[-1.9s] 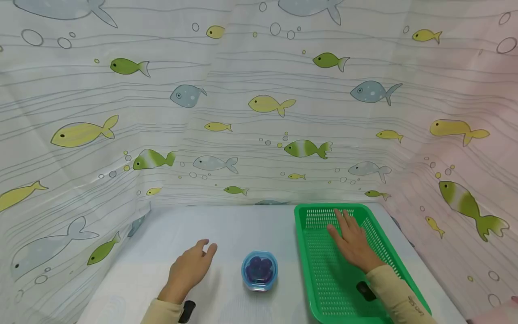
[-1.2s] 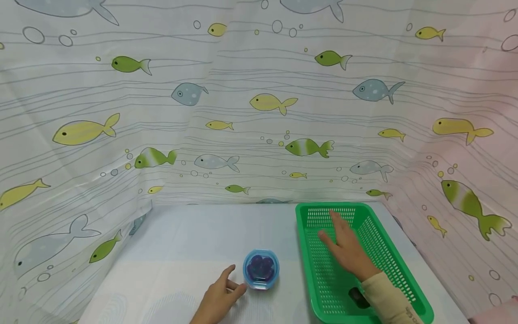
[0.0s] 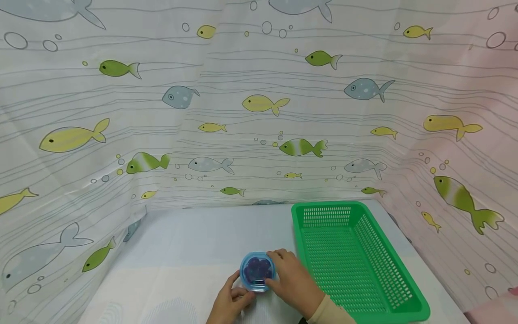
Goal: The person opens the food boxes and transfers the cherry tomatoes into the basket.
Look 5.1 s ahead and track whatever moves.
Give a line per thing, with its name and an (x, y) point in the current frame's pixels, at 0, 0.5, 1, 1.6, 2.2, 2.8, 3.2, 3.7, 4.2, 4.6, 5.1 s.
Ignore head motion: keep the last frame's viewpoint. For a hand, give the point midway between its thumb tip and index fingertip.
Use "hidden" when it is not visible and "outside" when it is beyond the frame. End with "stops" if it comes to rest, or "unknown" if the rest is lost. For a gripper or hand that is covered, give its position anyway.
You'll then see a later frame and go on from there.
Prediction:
blue plastic lid: (257, 270) (257, 270) (257, 270) (256, 269) (259, 260) (260, 241) (260, 224) (264, 226) (265, 229) (268, 233) (267, 241)
right hand: (261, 270) (265, 285) (261, 291) (256, 291) (260, 272) (270, 246) (271, 238) (271, 241) (271, 243) (272, 246) (270, 249)

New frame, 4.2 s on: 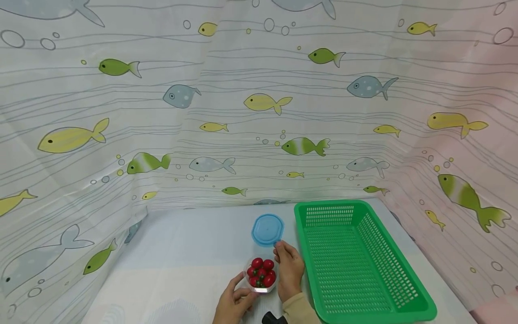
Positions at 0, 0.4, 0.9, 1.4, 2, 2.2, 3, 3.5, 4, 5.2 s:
blue plastic lid: (268, 229) (271, 233) (271, 242) stops
right hand: (275, 244) (276, 246) (274, 249) (276, 249) (254, 249) (246, 264) (245, 272) (246, 272) (244, 272) (246, 261)

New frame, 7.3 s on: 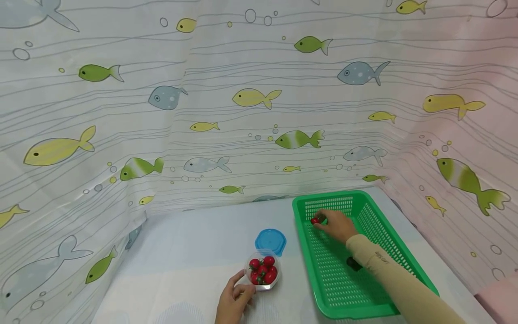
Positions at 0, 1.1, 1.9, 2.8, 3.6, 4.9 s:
red cherry tomato: (255, 264) (255, 264) (255, 264) (255, 264) (254, 264) (257, 243)
right hand: (311, 224) (297, 210) (255, 238) (246, 262) (247, 269) (251, 247)

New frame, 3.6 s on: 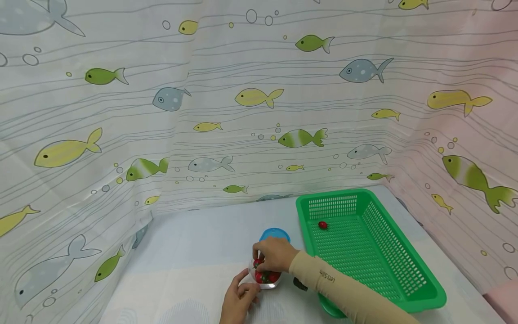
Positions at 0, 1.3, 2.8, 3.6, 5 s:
red cherry tomato: (258, 263) (261, 242) (325, 208) (335, 222) (341, 225)
right hand: (251, 268) (255, 246) (320, 211) (326, 220) (276, 237)

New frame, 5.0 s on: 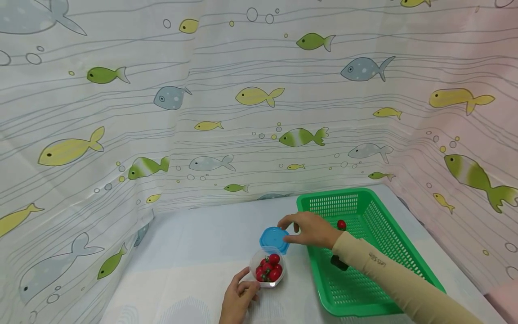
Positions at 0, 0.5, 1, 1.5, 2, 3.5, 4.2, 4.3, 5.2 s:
red cherry tomato: (274, 258) (274, 258) (274, 258) (275, 259) (276, 259) (277, 260) (278, 262) (278, 261) (280, 232)
right hand: (277, 236) (270, 251) (267, 260) (268, 263) (269, 263) (268, 264) (271, 267) (271, 266) (273, 236)

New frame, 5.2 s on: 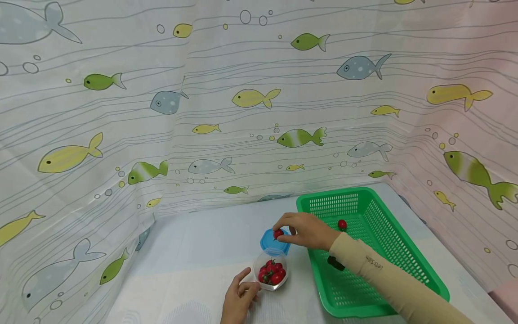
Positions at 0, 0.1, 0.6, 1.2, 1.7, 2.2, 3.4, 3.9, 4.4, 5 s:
red cherry tomato: (278, 234) (281, 229) (307, 211) (329, 213) (329, 219) (334, 224) hidden (338, 229) stops
right hand: (272, 238) (274, 232) (301, 215) (323, 215) (323, 222) (327, 224) (298, 219) (277, 242) (269, 269) (267, 283)

